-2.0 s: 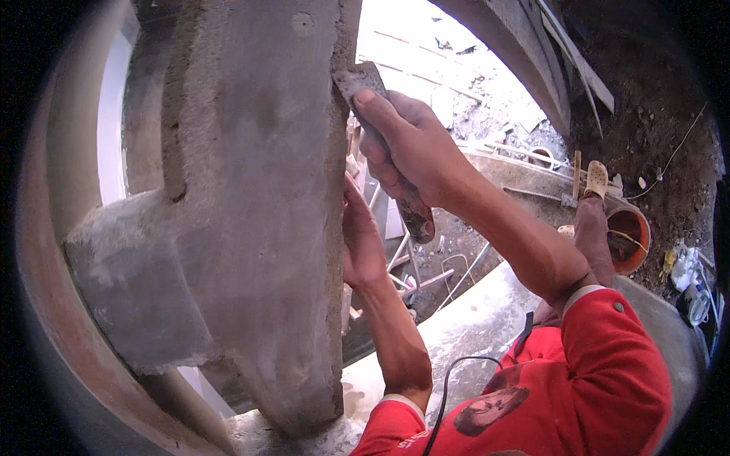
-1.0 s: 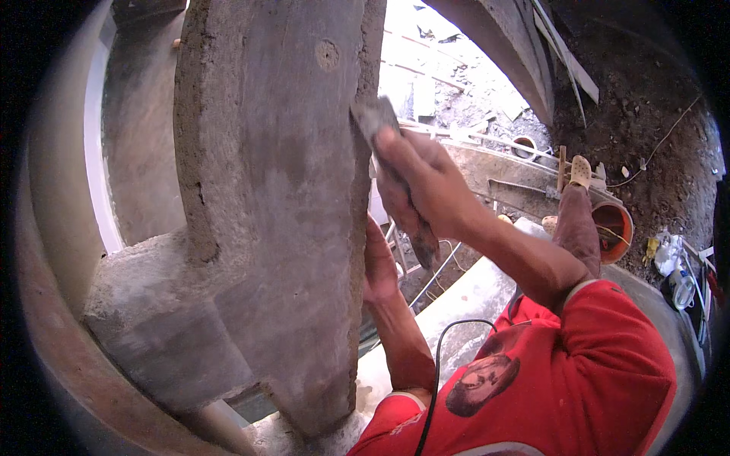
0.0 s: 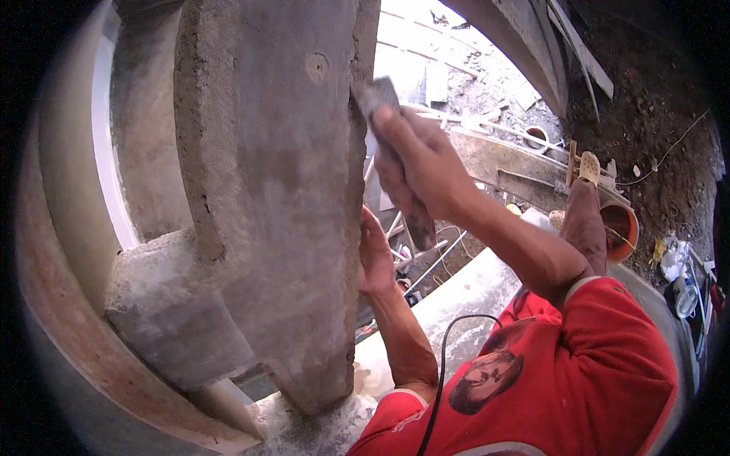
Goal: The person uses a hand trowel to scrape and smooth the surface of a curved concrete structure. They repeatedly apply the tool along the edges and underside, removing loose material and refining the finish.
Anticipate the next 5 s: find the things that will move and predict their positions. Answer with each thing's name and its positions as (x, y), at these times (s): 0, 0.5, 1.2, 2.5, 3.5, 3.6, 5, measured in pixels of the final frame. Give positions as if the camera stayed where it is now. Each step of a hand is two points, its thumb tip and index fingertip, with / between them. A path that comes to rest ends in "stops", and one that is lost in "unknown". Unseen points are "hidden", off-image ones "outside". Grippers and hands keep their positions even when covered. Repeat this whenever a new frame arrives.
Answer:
small hand trowel: (397, 162) (395, 150) (398, 137) (397, 124) (404, 113) (406, 121) (404, 96)
left hand: (320, 239)/(325, 204) (322, 237)/(324, 205) (325, 225)/(329, 194) (326, 233)/(328, 204) (333, 204)/(340, 162) (337, 205)/(339, 161) (335, 166)/(341, 121)
right hand: (380, 117)/(380, 148) (381, 100)/(374, 133) (384, 84)/(385, 126) (382, 60)/(384, 101) (383, 52)/(389, 93) (386, 65)/(391, 104) (384, 22)/(390, 61)

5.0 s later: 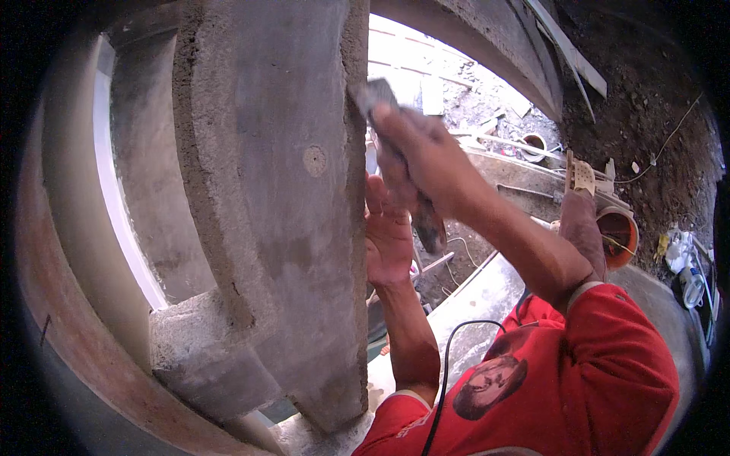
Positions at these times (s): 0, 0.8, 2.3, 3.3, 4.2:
small hand trowel: (401, 165) (399, 138) (400, 102) (445, 29) (423, 40)
left hand: (341, 224)/(344, 179) (340, 205)/(344, 159) (335, 157)/(346, 117) (324, 113)/(348, 73) (329, 119)/(349, 80)
right hand: (378, 91)/(387, 127) (373, 69)/(376, 110) (370, 34)/(384, 73) outside/(429, 34) outside/(397, 44)

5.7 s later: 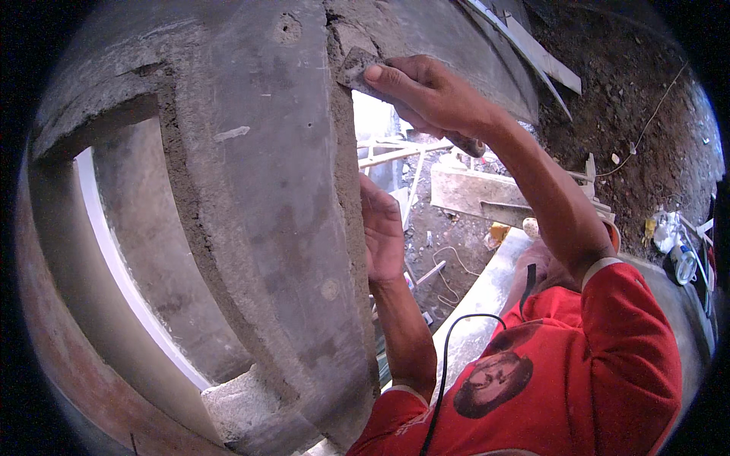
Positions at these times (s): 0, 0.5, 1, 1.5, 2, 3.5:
small hand trowel: (412, 104) (414, 149) (393, 159) (389, 146) (397, 192) (428, 242)
left hand: (320, 218)/(335, 176) (324, 215)/(336, 176) (332, 210)/(336, 177) (333, 212)/(339, 176) (367, 200)/(359, 172) (345, 283)/(349, 262)
right hand: (374, 74)/(387, 108) (381, 100)/(392, 146) (370, 104)/(375, 146) (367, 84)/(367, 130) (371, 133)/(372, 160) (411, 213)/(408, 219)

